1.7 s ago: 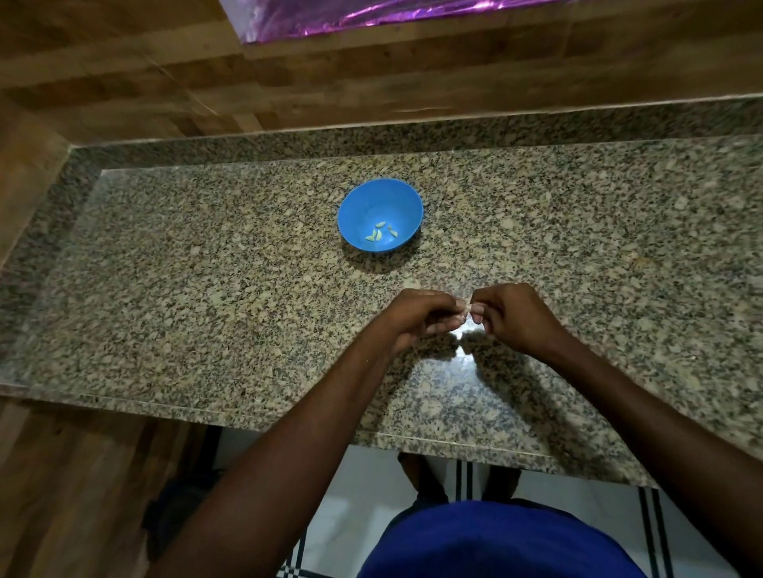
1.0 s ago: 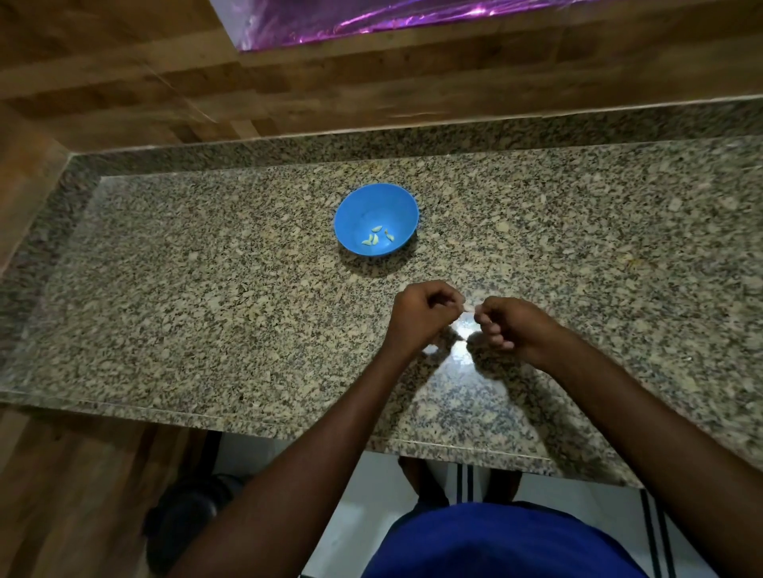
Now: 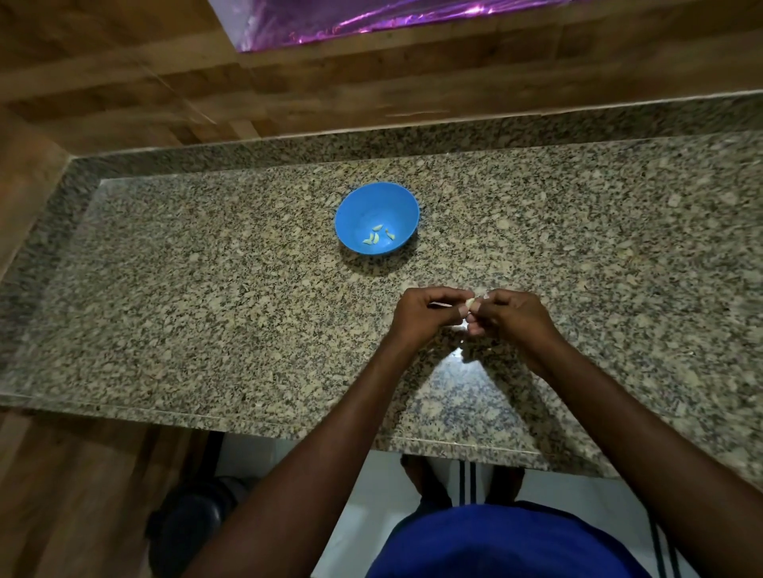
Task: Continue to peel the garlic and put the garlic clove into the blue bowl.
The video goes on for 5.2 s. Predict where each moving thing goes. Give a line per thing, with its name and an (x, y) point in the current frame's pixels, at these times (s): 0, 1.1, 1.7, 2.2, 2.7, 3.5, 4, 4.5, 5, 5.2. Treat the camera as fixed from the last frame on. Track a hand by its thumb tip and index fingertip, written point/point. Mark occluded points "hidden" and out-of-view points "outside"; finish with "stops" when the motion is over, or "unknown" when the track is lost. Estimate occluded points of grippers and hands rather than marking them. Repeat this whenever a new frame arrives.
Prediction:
garlic clove: (471, 304) (462, 306) (458, 309) (465, 308) (457, 310) (471, 309) (484, 310) (488, 305) (480, 305) (478, 306)
left hand: (466, 310)/(466, 297) (456, 314)/(461, 302) (457, 314)/(460, 301) (460, 311)/(460, 306) (453, 311)/(454, 304) (461, 312)/(465, 307) (476, 315)/(478, 311) (480, 310)/(481, 301) (470, 301)/(473, 308) (471, 304)/(471, 305)
right hand: (471, 307)/(475, 313) (474, 312)/(475, 327) (468, 315)/(471, 317) (470, 317)/(469, 324) (467, 321)/(460, 333) (473, 315)/(475, 329) (489, 318)/(498, 318) (497, 309)/(503, 317) (495, 310)/(486, 327) (492, 313)/(481, 322)

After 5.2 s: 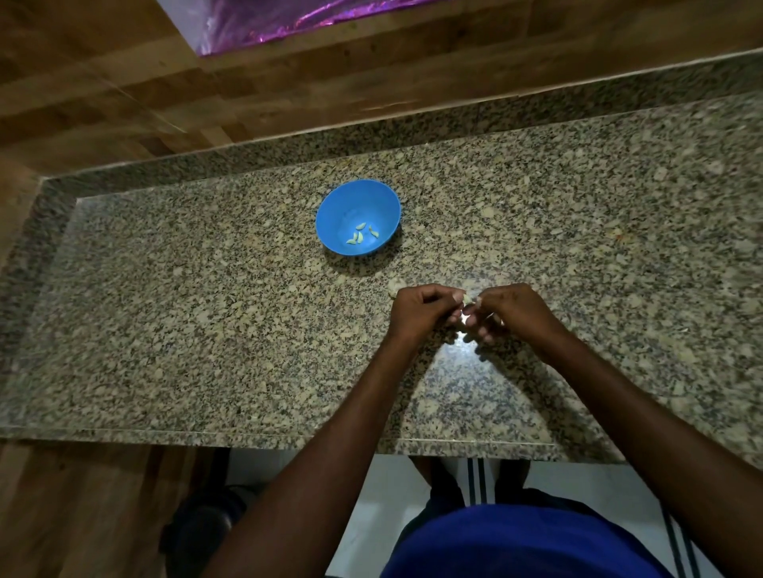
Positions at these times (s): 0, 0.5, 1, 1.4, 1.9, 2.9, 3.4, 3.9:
garlic clove: (466, 300) (463, 303) (467, 298) (466, 293) (472, 293) (462, 279) (465, 267) (465, 267)
garlic skin: hidden hidden hidden hidden hidden (487, 311) (491, 318) (494, 332)
left hand: (458, 298)/(459, 299) (455, 299)/(457, 298) (457, 297)/(465, 287) (459, 291)/(463, 290) (463, 295)/(467, 290) (452, 283)/(462, 278) (478, 326)/(470, 297) (417, 328)/(425, 325)
right hand: (480, 306)/(471, 316) (468, 310)/(471, 317) (467, 308)/(473, 320) (471, 304)/(474, 313) (480, 304)/(477, 312) (489, 302)/(484, 318) (492, 311)/(490, 320) (498, 338)/(499, 333)

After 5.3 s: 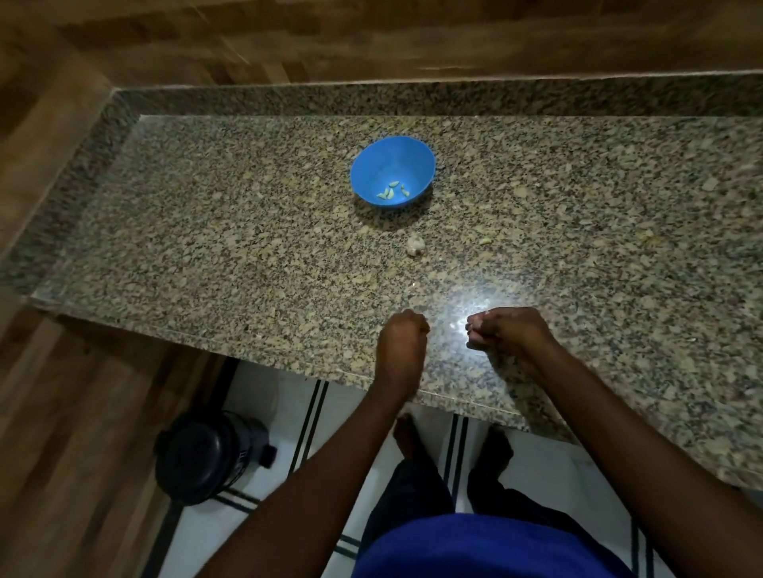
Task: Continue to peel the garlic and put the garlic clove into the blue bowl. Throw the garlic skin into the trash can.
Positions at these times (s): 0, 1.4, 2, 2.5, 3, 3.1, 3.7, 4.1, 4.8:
garlic skin: (473, 325) (89, 490) hidden hidden hidden hidden hidden hidden hidden
left hand: (413, 339)/(422, 339) (41, 522)/(35, 518) (163, 478)/(157, 477) (178, 468)/(184, 467) (134, 469)/(140, 471) (114, 470)/(121, 469) (104, 375)/(115, 374) (321, 283)/(335, 284) (412, 275)/(421, 270)
right hand: (480, 332)/(480, 333) (84, 493)/(89, 492) (178, 458)/(197, 434) (197, 448)/(205, 440) (149, 452)/(159, 450) (135, 451)/(138, 455) (160, 354)/(148, 363) (374, 279)/(360, 285) (483, 244)/(485, 242)

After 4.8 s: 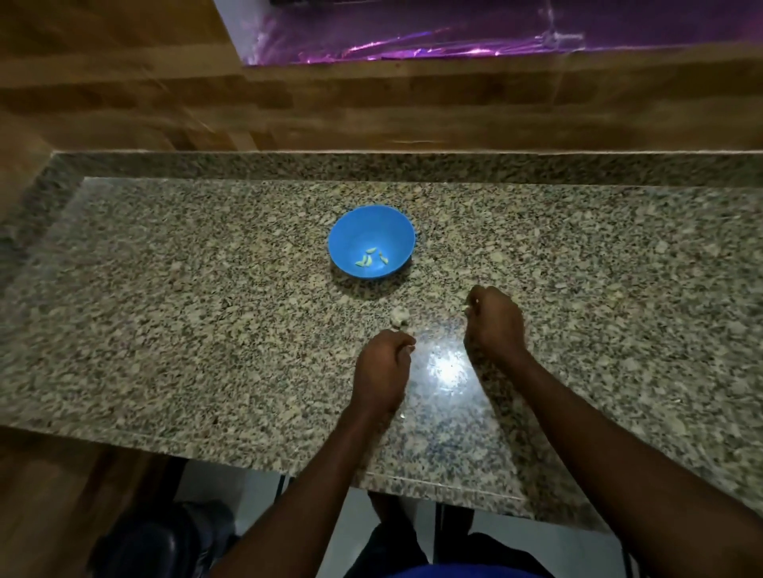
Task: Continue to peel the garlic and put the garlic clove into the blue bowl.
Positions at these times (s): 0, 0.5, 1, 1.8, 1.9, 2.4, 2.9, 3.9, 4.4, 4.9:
garlic clove: hidden (383, 250) (377, 266) stops
garlic clove: hidden hidden hidden hidden (421, 326) (434, 340) (446, 350) (453, 355) stops
left hand: (403, 351)/(411, 344) (352, 328)/(364, 321) (396, 327)/(399, 306) (404, 331)/(400, 317) (399, 330)/(393, 314) (366, 341)/(374, 330) (428, 384)/(422, 345) (423, 394)/(416, 346) (423, 396)/(418, 345) (424, 386)/(417, 342)
right hand: (470, 312)/(472, 310) (376, 249)/(382, 246) (430, 307)/(422, 306) (420, 327)/(418, 326) (427, 333)/(421, 327) (439, 353)/(438, 346) (445, 353)/(448, 352) (433, 340)/(438, 338) (457, 359)/(460, 359) (462, 360)/(459, 361)

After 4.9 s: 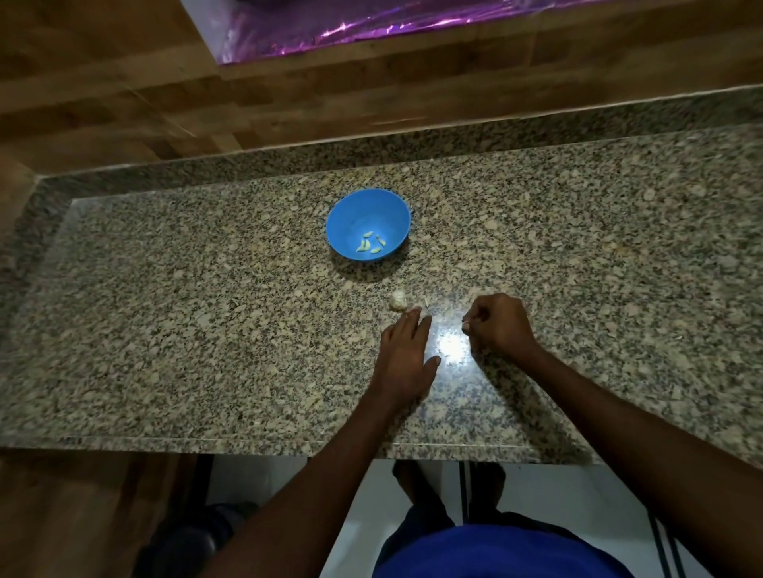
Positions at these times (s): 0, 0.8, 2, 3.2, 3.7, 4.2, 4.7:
garlic clove: (466, 325) (457, 320) stops
left hand: (437, 356)/(425, 316) (437, 347)/(431, 319) (453, 319)/(455, 316) (447, 315)/(447, 318) (445, 316)/(450, 311) (449, 322)/(452, 316) (449, 314)/(450, 316)
right hand: (470, 327)/(468, 328) (462, 319)/(456, 320) (464, 320)/(470, 326) (466, 316)/(463, 322) (469, 320)/(467, 330) (475, 324)/(466, 334) (465, 322)/(456, 315)

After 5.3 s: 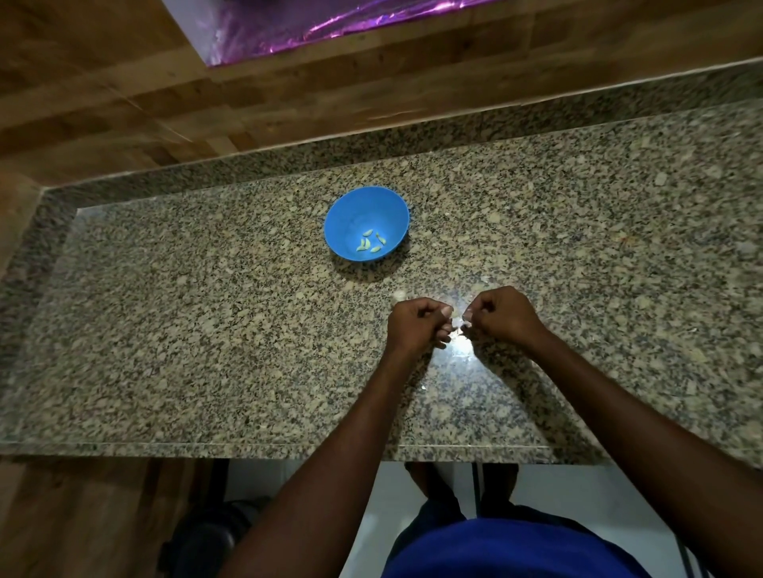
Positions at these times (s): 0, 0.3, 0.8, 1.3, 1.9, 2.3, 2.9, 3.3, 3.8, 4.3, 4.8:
garlic clove: (453, 316) (457, 312) (459, 312) (458, 303) (457, 304) (457, 306) (460, 293) (466, 276) (470, 270) stops
left hand: (448, 311)/(450, 316) (450, 309)/(451, 313) (452, 312)/(455, 312) (456, 307)/(458, 300) (449, 306)/(451, 298) (458, 309)/(456, 300) (456, 290)/(459, 292) (448, 284)/(463, 281) (470, 339)/(472, 318) (437, 334)/(443, 314) (436, 335)/(444, 331)
right hand: (468, 316)/(470, 322) (464, 319)/(462, 316) (467, 313)/(472, 316) (470, 306)/(469, 315) (470, 310)/(465, 319) (471, 314)/(466, 324) (485, 312)/(483, 323) (492, 315)/(490, 319) (493, 299)/(485, 294) (490, 339)/(484, 337) (468, 349)/(479, 343)

